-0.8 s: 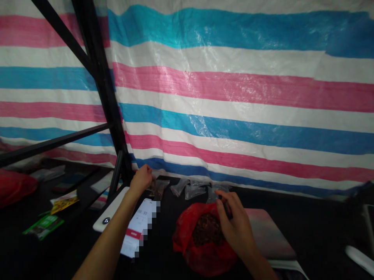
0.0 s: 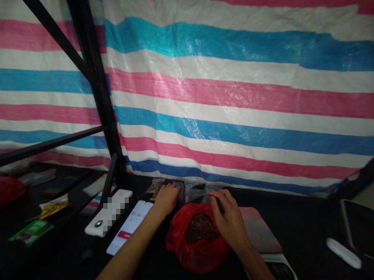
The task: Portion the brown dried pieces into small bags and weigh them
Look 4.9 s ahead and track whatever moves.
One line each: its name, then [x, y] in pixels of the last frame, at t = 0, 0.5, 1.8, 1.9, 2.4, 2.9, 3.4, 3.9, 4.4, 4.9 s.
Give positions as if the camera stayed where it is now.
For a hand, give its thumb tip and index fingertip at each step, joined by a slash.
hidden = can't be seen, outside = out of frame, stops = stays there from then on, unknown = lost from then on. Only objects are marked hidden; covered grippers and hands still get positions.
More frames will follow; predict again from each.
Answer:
small clear zip bag: [177, 189] [200, 201] [184, 216] [184, 213] [183, 207] [181, 204] [183, 202] [181, 202] [181, 200] [188, 206]
red plastic bag of dried pieces: [198, 236] [198, 236] [201, 236] [200, 236] [201, 231] [201, 228] [201, 225] [199, 225] [198, 229] [198, 229]
left hand: [177, 196]/[180, 193] [200, 198]/[205, 204] [192, 241]/[186, 222] [190, 234]/[186, 222] [193, 215]/[191, 210] [193, 213]/[188, 210] [198, 216]/[200, 211] [196, 214]/[198, 209] [190, 201]/[185, 204] [192, 210]/[194, 205]
right hand: [213, 198]/[208, 194] [203, 207]/[201, 196] [215, 232]/[203, 229] [217, 233]/[204, 232] [219, 237]/[210, 232] [225, 237]/[212, 225] [214, 236]/[201, 226] [210, 235]/[199, 223] [206, 226]/[198, 216] [205, 220]/[198, 209]

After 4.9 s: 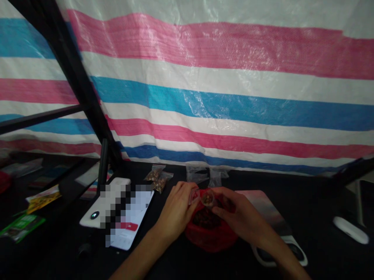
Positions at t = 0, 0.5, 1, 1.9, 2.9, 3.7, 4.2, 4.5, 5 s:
small clear zip bag: [193, 195] [194, 201] [196, 205] [196, 205] [179, 190] [191, 209] [185, 207] [180, 206] [190, 211]
red plastic bag of dried pieces: [209, 222] [209, 222] [209, 222] [209, 222] [209, 222] [215, 211] [210, 212] [206, 211] [205, 211]
small clear scoop cup: [208, 200] [206, 201] [204, 206] [203, 203] [216, 213] [220, 207] [209, 210] [205, 207] [195, 209]
left hand: [197, 197]/[199, 191] [197, 202]/[202, 196] [195, 206]/[202, 192] [198, 208]/[202, 195] [182, 186]/[177, 188] [197, 212]/[196, 212] [192, 208]/[189, 209] [186, 204]/[185, 204] [194, 210]/[198, 207]
right hand: [212, 208]/[204, 196] [212, 210]/[205, 199] [208, 215]/[200, 205] [209, 209]/[196, 200] [223, 215]/[210, 213] [228, 216]/[215, 207] [214, 215]/[201, 206] [208, 213]/[197, 202] [200, 213]/[188, 201]

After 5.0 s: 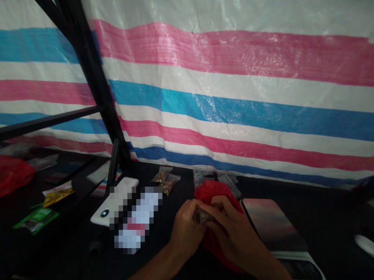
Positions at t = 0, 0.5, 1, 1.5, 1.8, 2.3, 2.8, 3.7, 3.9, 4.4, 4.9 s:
small clear zip bag: [198, 216] [198, 218] [195, 213] [190, 209] [187, 205] [197, 214] [191, 209] [195, 213] [197, 213] [190, 211] [194, 209]
small clear scoop cup: [204, 215] [202, 214] [222, 211] [214, 214] [213, 211] [204, 208] [215, 209] [201, 208] [204, 204] [212, 215] [212, 200]
left hand: [202, 216]/[206, 213] [204, 214]/[206, 216] [200, 214]/[198, 214] [200, 207]/[193, 208] [199, 199]/[193, 205] [205, 213]/[208, 214] [199, 208]/[197, 210] [206, 212]/[206, 210] [206, 210]/[207, 211] [197, 208]/[196, 211] [202, 208]/[202, 212]
right hand: [210, 220]/[197, 207] [214, 221]/[200, 215] [231, 218]/[220, 208] [221, 217]/[208, 205] [219, 218]/[209, 208] [212, 219]/[197, 210] [224, 211]/[210, 204] [210, 215]/[197, 206] [217, 212]/[204, 202] [220, 218]/[208, 211] [219, 206]/[210, 195]

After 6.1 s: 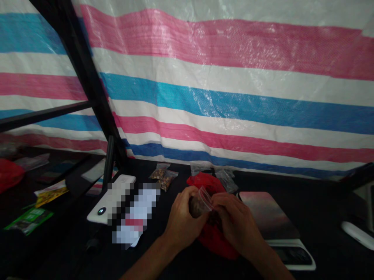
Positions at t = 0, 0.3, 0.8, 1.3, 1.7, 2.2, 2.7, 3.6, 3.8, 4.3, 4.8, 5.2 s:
small clear zip bag: [200, 204] [203, 201] [198, 203] [198, 202] [201, 198] [206, 201] [270, 200] [274, 212] [273, 213] [276, 212] [230, 216] [232, 212]
left hand: [204, 208]/[201, 195] [204, 206]/[205, 200] [196, 203]/[198, 203] [197, 202]/[200, 200] [202, 203]/[203, 186] [212, 211]/[210, 199] [200, 202]/[204, 189] [190, 192]/[198, 190] [189, 192]/[198, 192] [189, 192]/[197, 193] [187, 190]/[195, 192] [187, 190]/[196, 194]
right hand: [218, 203]/[211, 209] [230, 196]/[220, 194] [218, 209]/[210, 198] [220, 210]/[209, 196] [212, 206]/[210, 207] [218, 201]/[218, 185] [266, 187]/[253, 172] [285, 198]/[270, 184] [276, 208]/[264, 188] [270, 222]/[261, 196] [234, 221]/[217, 211] [232, 216]/[219, 202]

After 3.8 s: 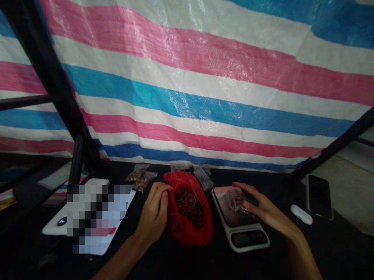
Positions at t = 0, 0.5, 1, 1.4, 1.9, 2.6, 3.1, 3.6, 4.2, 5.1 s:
small clear zip bag: [238, 204] [241, 203] [202, 211] [205, 207] [237, 200] [239, 204] [239, 202] [207, 209] [203, 211] [234, 201]
right hand: [240, 200]/[233, 183] [236, 212]/[231, 190] [205, 215]/[190, 208] [204, 210]/[193, 199] [238, 206]/[226, 184] [243, 208]/[232, 178] [236, 211]/[229, 184] [202, 214]/[192, 196] [202, 216]/[190, 197] [240, 199]/[227, 182]

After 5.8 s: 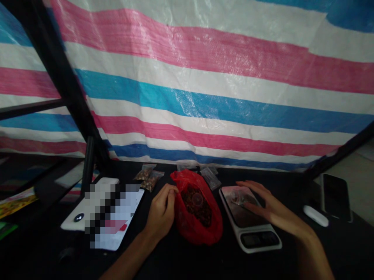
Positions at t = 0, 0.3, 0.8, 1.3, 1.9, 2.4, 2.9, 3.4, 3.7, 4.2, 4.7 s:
small clear zip bag: [243, 201] [244, 200] [241, 198] [219, 210] [215, 209] [231, 200] [247, 203] [247, 203] [247, 202] [231, 188] [183, 199]
left hand: [172, 189]/[179, 197] [173, 189]/[179, 197] [172, 189]/[179, 196] [171, 189]/[179, 195] [171, 189]/[178, 196] [171, 188]/[178, 195] [173, 189]/[179, 197] [174, 189]/[180, 197] [175, 191]/[181, 199] [184, 203]/[187, 204] [183, 201]/[190, 189]
right hand: [244, 203]/[237, 185] [241, 208]/[235, 187] [237, 200]/[231, 190] [218, 213]/[204, 195] [210, 212]/[201, 195] [225, 201]/[218, 191] [251, 194]/[246, 180] [249, 192]/[243, 183] [244, 200]/[240, 184] [230, 189]/[229, 174] [195, 193]/[193, 187]

